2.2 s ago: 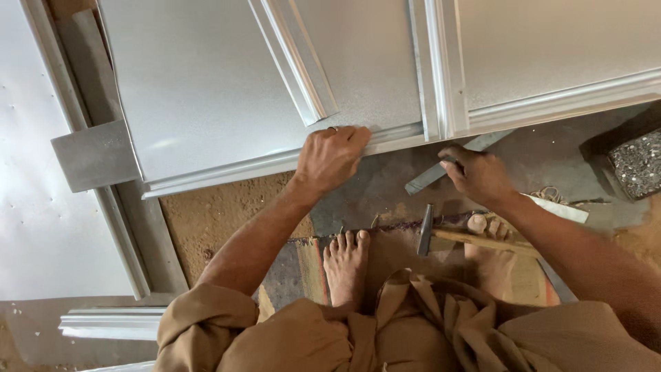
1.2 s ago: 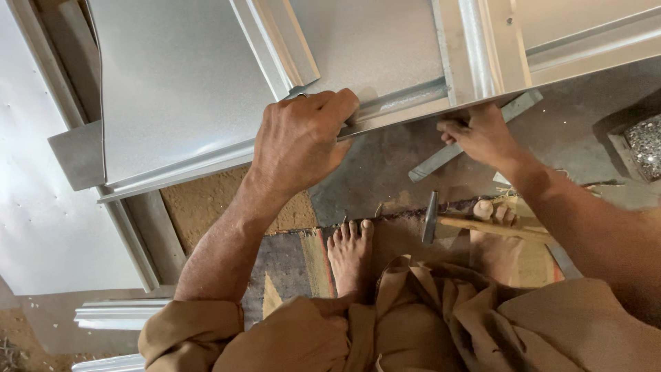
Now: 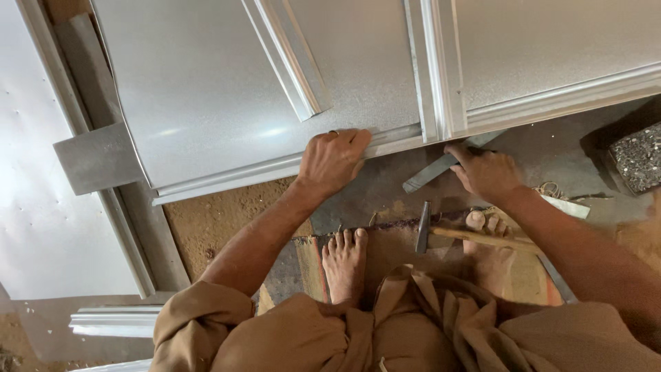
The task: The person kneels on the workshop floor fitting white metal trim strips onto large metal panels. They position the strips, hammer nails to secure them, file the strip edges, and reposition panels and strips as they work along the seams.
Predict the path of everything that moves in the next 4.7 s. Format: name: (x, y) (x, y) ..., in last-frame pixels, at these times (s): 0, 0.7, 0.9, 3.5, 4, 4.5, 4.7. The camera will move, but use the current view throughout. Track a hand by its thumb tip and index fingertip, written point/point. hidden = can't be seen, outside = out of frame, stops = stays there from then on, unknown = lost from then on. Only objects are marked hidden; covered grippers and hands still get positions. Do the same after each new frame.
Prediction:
large silver sheet-metal panel: (362, 62) (404, 73) stops
ribbed metal trim strip: (286, 57) (296, 85) stops
ribbed metal trim strip: (436, 67) (441, 90) stops
wooden-handled hammer: (475, 238) (475, 238) hidden (476, 125) (520, 118) (521, 110) (629, 211)
long flat metal gauge strip: (449, 162) outside outside (513, 177) stops
left hand: (366, 149)/(362, 139) outside outside unknown
right hand: (453, 171)/(452, 147) outside outside (500, 163)/(511, 163) (520, 153)/(524, 158) (555, 175)/(528, 201) (631, 174)/(592, 170)

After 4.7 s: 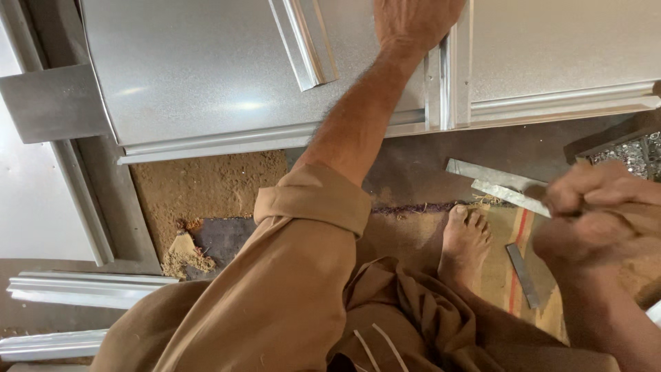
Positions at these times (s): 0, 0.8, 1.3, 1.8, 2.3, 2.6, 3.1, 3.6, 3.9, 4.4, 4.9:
large silver sheet-metal panel: (351, 46) (351, 46) (351, 46) (351, 46) (351, 46) (351, 46) (351, 46) (351, 46) (351, 46) (351, 46) (407, 65)
ribbed metal trim strip: (299, 36) (266, 29) (289, 28) outside (373, 18) (346, 28) (336, 32) outside outside outside (380, 57)
wooden-handled hammer: (620, 212) (479, 234) stops
long flat metal gauge strip: (501, 177) (501, 177) (494, 175) outside (462, 60) (440, 60) (437, 65) (487, 145) (457, 155) stops
left hand: outside/(440, 8) (291, 144)/(277, 83) (283, 109)/(311, 85) (379, 21)/(354, 22) (370, 117)/(385, 50) (352, 130)/(361, 61) (347, 132)/(356, 64) (349, 128)/(359, 56) (325, 109)/(350, 69) (338, 107)/(363, 75) (341, 86)/(373, 38)
right hand: (624, 177)/(583, 171) (517, 205)/(532, 188) (524, 188)/(536, 182) (639, 59)/(640, 79) (513, 56)/(507, 46) (504, 61)/(502, 56) (502, 64)/(502, 60) (529, 148)/(522, 129) (495, 169)/(484, 168) (397, 164)/(396, 160) (385, 91)/(390, 90)

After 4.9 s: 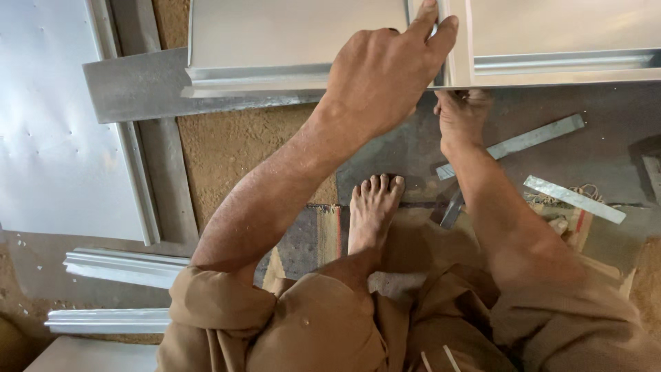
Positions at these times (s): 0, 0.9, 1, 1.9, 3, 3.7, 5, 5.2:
large silver sheet-metal panel: (485, 31) (472, 61) (472, 61) (472, 61) (472, 61) (489, 13) (467, 36) (474, 23)
ribbed metal trim strip: (449, 31) (400, 60) (400, 60) (400, 60) (400, 60) (403, 25) (411, 46) (411, 34)
ribbed metal trim strip: outside outside outside outside outside outside (598, 61) (616, 15)
wooden-handled hammer: (537, 243) (479, 204) (478, 152) (460, 108) (607, 136) (496, 237) (478, 224) (485, 226)
left hand: (401, 66)/(440, 15) (394, 96)/(422, 68) (391, 99)/(422, 70) (397, 99)/(424, 68) (401, 94)/(421, 68) (354, 100)/(366, 79) (351, 103)/(360, 97) (367, 125)/(358, 111)
right hand: (435, 81)/(440, 80) (497, 214)/(512, 221) (502, 179)/(525, 187) (500, 122)/(516, 133) outside/(654, 110) (501, 209)/(489, 196) (445, 140)/(446, 146) (497, 250)/(505, 228)

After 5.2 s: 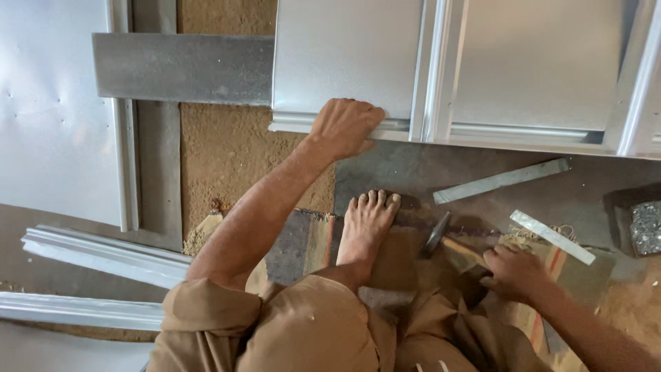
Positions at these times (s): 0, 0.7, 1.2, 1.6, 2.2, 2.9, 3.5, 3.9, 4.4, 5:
large silver sheet-metal panel: (496, 62) (534, 0) stops
ribbed metal trim strip: (439, 62) (447, 19) stops
ribbed metal trim strip: (638, 77) (658, 21) stops
wooden-handled hammer: (470, 253) (456, 123) (453, 118) (491, 121) (605, 105) (541, 27) (469, 29) outside outside (547, 285)
small steel punch: hidden hidden hidden (383, 51) (422, 81) (414, 73) (426, 81) (423, 76) (381, 53) (409, 48)
left hand: (374, 141)/(367, 125) (422, 21)/outside (425, 20)/outside (377, 21)/(369, 13) (429, 92)/(425, 73) (423, 78)/(415, 68) (423, 87)/(418, 78) (426, 89)/(414, 80) (385, 51)/(387, 46) (432, 55)/(410, 59)
right hand: (478, 278)/(488, 258) (471, 155)/(478, 124) (471, 150)/(475, 121) (495, 157)/(511, 130) (549, 152)/(581, 128) (538, 84)/(563, 60) (485, 65)/(497, 42) (615, 127)/(589, 124) (616, 196)/(581, 193) (566, 310)/(565, 305)

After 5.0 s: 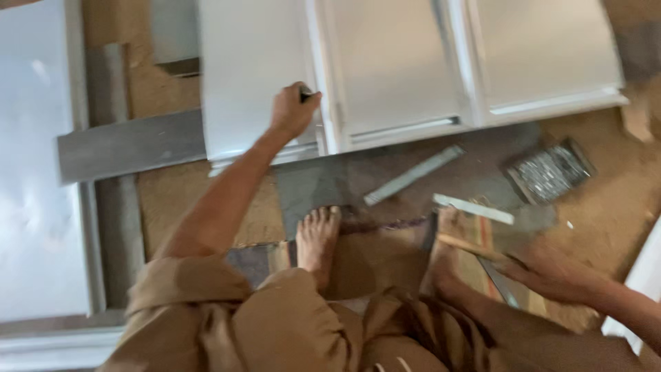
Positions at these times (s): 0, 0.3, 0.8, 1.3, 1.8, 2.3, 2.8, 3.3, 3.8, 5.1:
large silver sheet-metal panel: (403, 62) (380, 37) (369, 30) (365, 15) (359, 29) (363, 12) (372, 7) outside stops
ribbed metal trim strip: (323, 62) (352, 10) outside outside (288, 10) outside (290, 2) (286, 11) stops
ribbed metal trim strip: (462, 57) (472, 54) (461, 39) (425, 9) (426, 16) outside outside outside stops
wooden-handled hammer: (477, 251) (459, 246) (459, 246) (459, 246) (459, 246) (459, 246) (459, 246) (440, 249) hidden (517, 115)
small steel punch: (306, 94) (393, 131) (415, 129) (380, 92) (384, 98) (386, 83) (389, 88) (438, 36) (456, 69) (458, 60)
left hand: (323, 95)/(311, 102) (404, 145)/(384, 132) (409, 133)/(410, 121) (379, 88)/(378, 81) (380, 98)/(380, 87) (388, 81)/(385, 71) (393, 90)/(386, 80) (445, 45)/(444, 40) (455, 80)/(460, 61) (448, 70)/(458, 50)
right hand: (495, 267)/(499, 265) (486, 215)/(494, 216) (542, 196)/(542, 191) (602, 197)/(602, 199) (567, 163)/(569, 163) (449, 77)/(450, 71) (457, 101)/(460, 99) (466, 279)/(474, 275) (436, 202)/(449, 210) (523, 173)/(523, 193)

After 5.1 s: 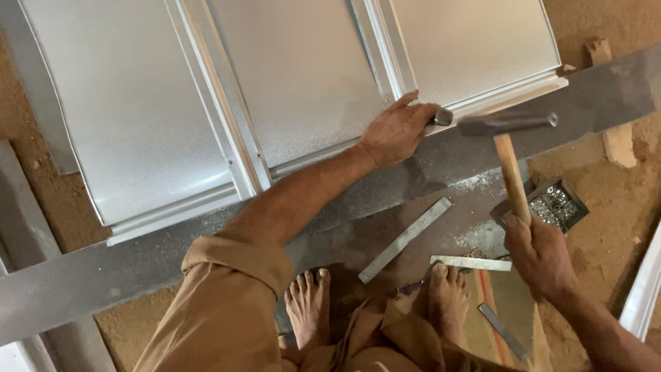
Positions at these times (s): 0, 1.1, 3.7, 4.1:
large silver sheet-metal panel: (305, 83) (326, 96) (133, 127) (133, 127)
ribbed metal trim strip: (217, 93) (203, 106) (244, 81) (244, 81)
ribbed metal trim strip: (384, 52) (415, 99) hidden (358, 24)
wooden-handled hammer: (512, 181) (479, 298) hidden hidden
small steel punch: (440, 118) (345, 160) hidden (387, 114)
left hand: (429, 128)/(438, 107) (342, 171)/(334, 156) unknown
right hand: (520, 231)/(521, 247) (419, 161)/(416, 157) unknown

